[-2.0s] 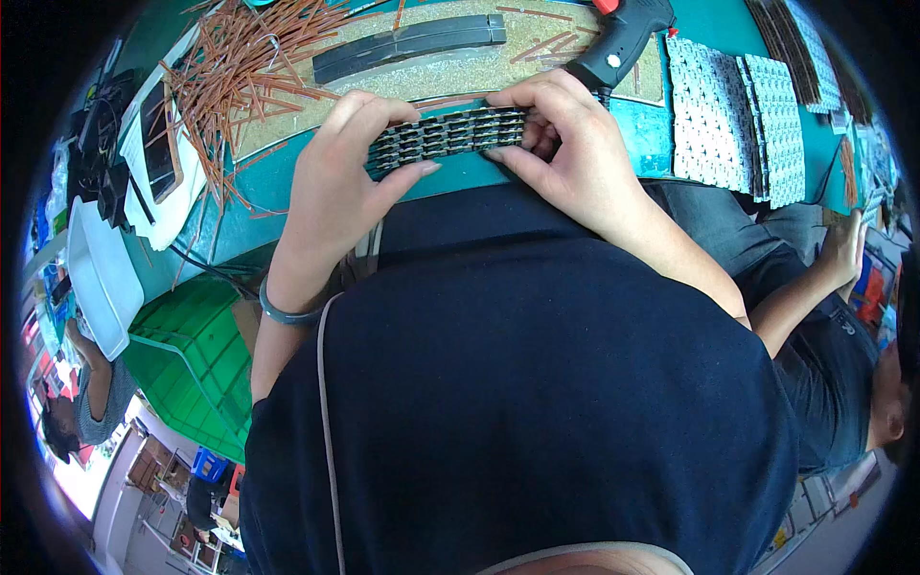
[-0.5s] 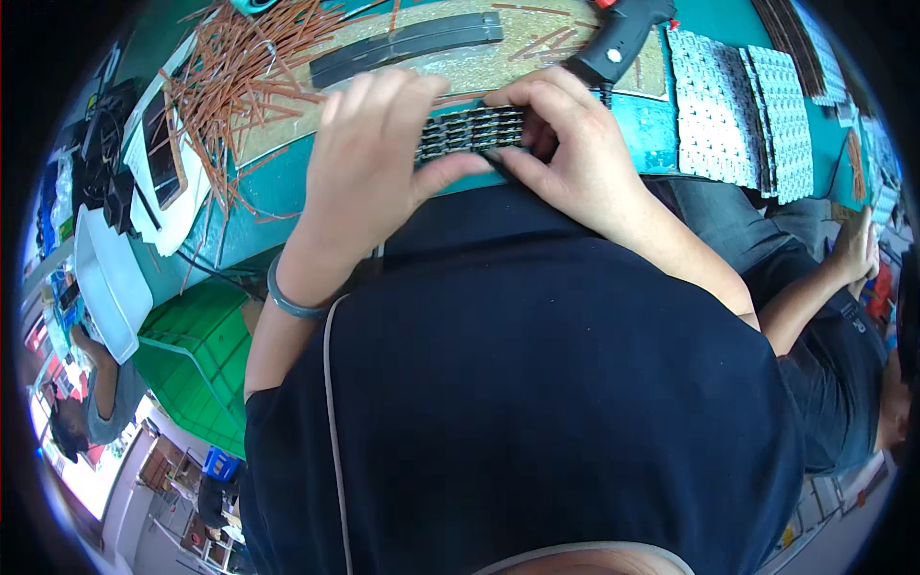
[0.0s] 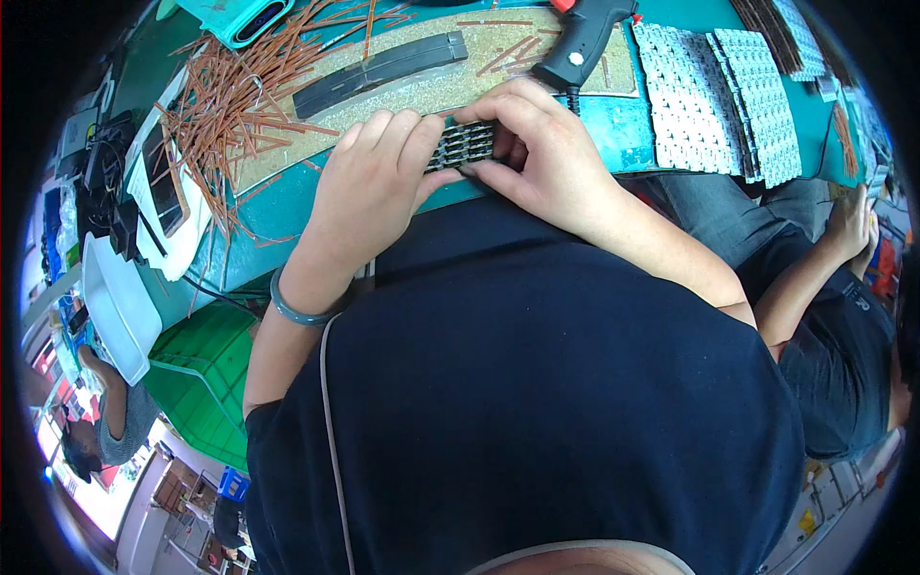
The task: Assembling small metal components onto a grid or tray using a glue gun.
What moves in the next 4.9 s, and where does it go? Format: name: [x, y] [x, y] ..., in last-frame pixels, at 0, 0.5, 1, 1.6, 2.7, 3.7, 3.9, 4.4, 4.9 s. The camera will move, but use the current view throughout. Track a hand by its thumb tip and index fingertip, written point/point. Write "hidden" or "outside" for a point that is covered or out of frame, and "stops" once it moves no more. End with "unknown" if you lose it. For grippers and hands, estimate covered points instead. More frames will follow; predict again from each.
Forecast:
stack of narrow circuit board strips: [443, 148] [415, 167] [423, 161] [422, 157] [418, 167] [416, 166] [417, 164] [429, 154] [410, 150]
left hand: [452, 179]/[442, 119] [362, 117]/[478, 147] [381, 115]/[475, 144] [372, 116]/[463, 140] [396, 205]/[380, 156] [421, 195]/[382, 137] [448, 199]/[400, 127] [447, 181]/[413, 135] [369, 112]/[446, 156]
right hand: [483, 164]/[470, 122] [464, 56]/[405, 83] [480, 39]/[419, 90] [487, 40]/[426, 75] [484, 171]/[458, 121] [472, 169]/[445, 128] [473, 170]/[447, 128] [470, 158]/[442, 111] [466, 56]/[439, 95]

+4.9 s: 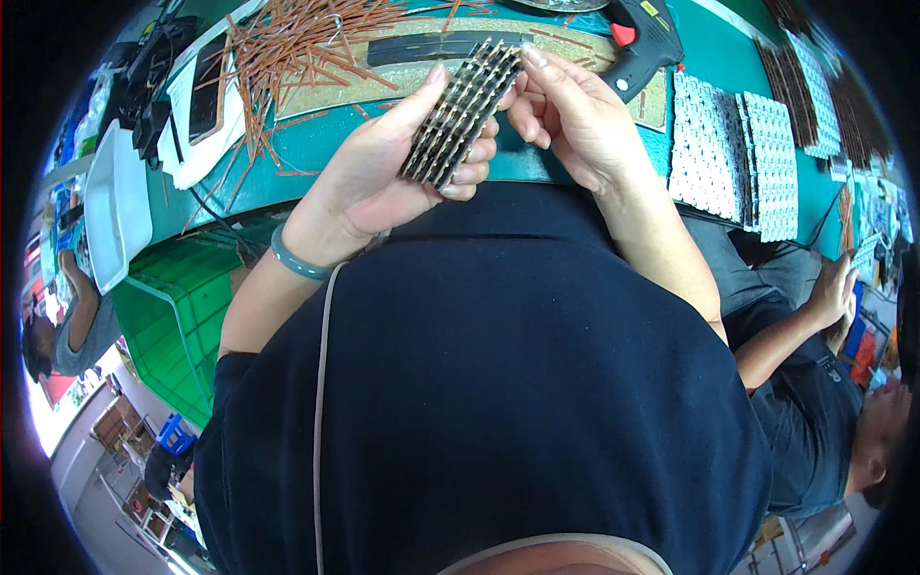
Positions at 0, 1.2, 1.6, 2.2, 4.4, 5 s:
stack of narrow circuit board strips: [461, 115] [354, 71] hidden hidden hidden hidden
white circuit board panel: [770, 165] [770, 165] [770, 165] [767, 149] [576, 65] [560, 72]
left hand: [437, 71]/[494, 127] [290, 61]/[351, 60] [96, 238]/[88, 237] [182, 63]/[174, 46] [428, 48]/[463, 14] [432, 8]/outside
right hand: [535, 52]/[499, 79] [532, 111]/[530, 32] [672, 96]/[684, 43] [759, 171]/[811, 164] [712, 101]/[691, 60] [678, 95]/[666, 62]

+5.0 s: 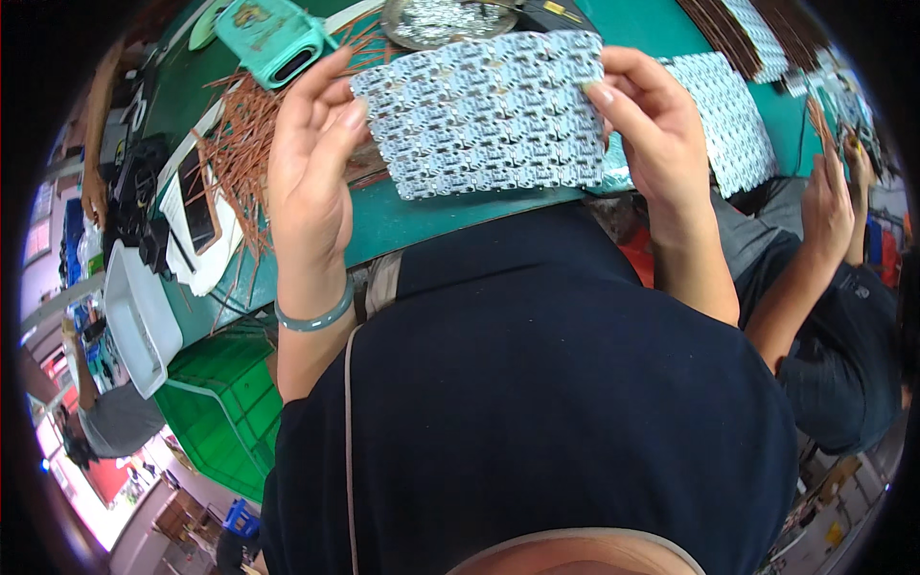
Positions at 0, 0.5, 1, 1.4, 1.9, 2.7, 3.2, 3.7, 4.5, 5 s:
white circuit board panel: [483, 115] [468, 141] [473, 142] [471, 140] [463, 131] [466, 125] [464, 129] [458, 128] [394, 164] [394, 164]
black soldering gun with red trigger: [553, 14] [553, 14] [553, 14] hidden hidden hidden hidden hidden [558, 34] [566, 26]
left hand: [353, 101]/[356, 58] [391, 96]/[405, 84] [381, 97]/[404, 92] [354, 81]/[382, 56] [321, 103]/[346, 69] [324, 99]/[351, 62] [321, 103]/[340, 70] [305, 103]/[328, 72] [283, 158]/[273, 146] [265, 222]/[268, 205]
right hand: [599, 88]/[579, 59] [560, 126]/[553, 87] [552, 128]/[545, 87] [563, 98]/[543, 77] [578, 85]/[548, 66] [575, 87]/[557, 62] [574, 85]/[550, 65] [572, 82]/[547, 65] [544, 70]/[598, 54] [558, 54]/[612, 35]

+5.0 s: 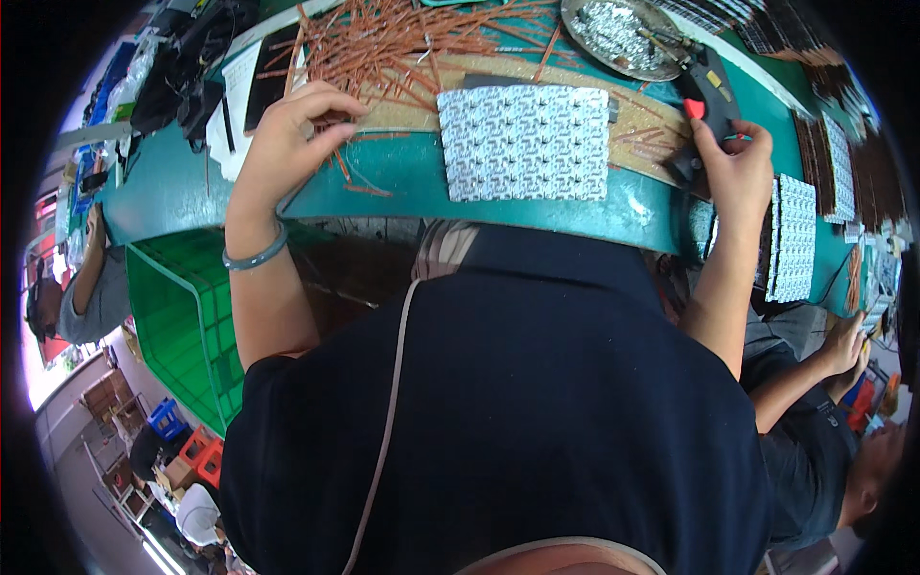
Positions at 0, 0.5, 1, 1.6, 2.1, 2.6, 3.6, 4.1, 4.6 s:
black soldering gun with red trigger: [710, 101] [732, 103] [759, 146] [685, 210] [663, 203] [659, 202] [657, 200] [675, 207] [659, 199]
left hand: [351, 129]/[364, 112] [370, 190]/[366, 179] [367, 123]/[367, 119] [530, 170]/[530, 166] [525, 169]/[525, 165] unknown
right hand: [698, 122]/[743, 130] [726, 126]/[751, 122] [754, 187]/[743, 149] [663, 269]/[681, 228] [645, 256]/[665, 219] [646, 255]/[665, 216] [645, 253]/[662, 216] [659, 259]/[674, 222] [644, 251]/[664, 215]

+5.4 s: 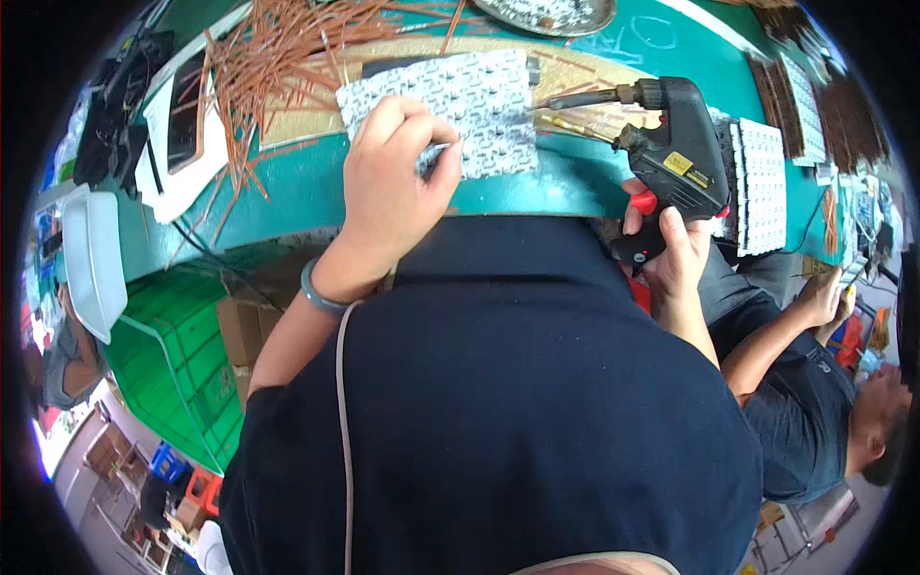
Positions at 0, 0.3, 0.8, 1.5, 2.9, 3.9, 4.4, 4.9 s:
black soldering gun with red trigger: [678, 155] [617, 147] [598, 145] [594, 150] [664, 96] [618, 128] [600, 125] [603, 126]
left hand: [451, 150]/[446, 144] [443, 148]/[441, 143] [449, 142]/[444, 138] [448, 139]/[444, 133] [358, 136]/[340, 133] [441, 118]/[430, 112] stops
right hand: [655, 209]/[646, 170] [608, 209]/[613, 176] [591, 205]/[601, 168] [588, 209]/[601, 170] [671, 140]/[628, 116] [607, 192]/[608, 156] [599, 189]/[607, 151] [599, 190]/[607, 151]

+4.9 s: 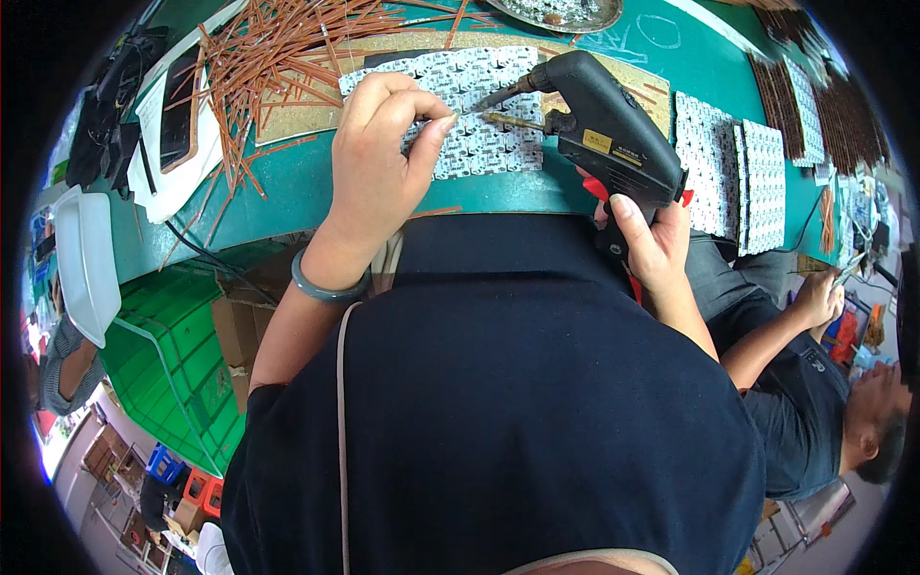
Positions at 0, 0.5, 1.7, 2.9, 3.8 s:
white circuit board panel: [447, 112] [447, 112] [410, 115] [495, 96] [501, 148]
black soldering gun with red trigger: [614, 132] [656, 129] [645, 64] [698, 91] [698, 91]
left hand: [444, 123]/[437, 116] [445, 127]/[438, 120] [331, 136]/[337, 106] [339, 21]/[431, 19] [397, 85]/[475, 88]
right hand: [609, 198]/[617, 158] [658, 190]/[637, 145] [655, 137]/[659, 116] [585, 88]/[571, 50] [528, 118]/[478, 90]

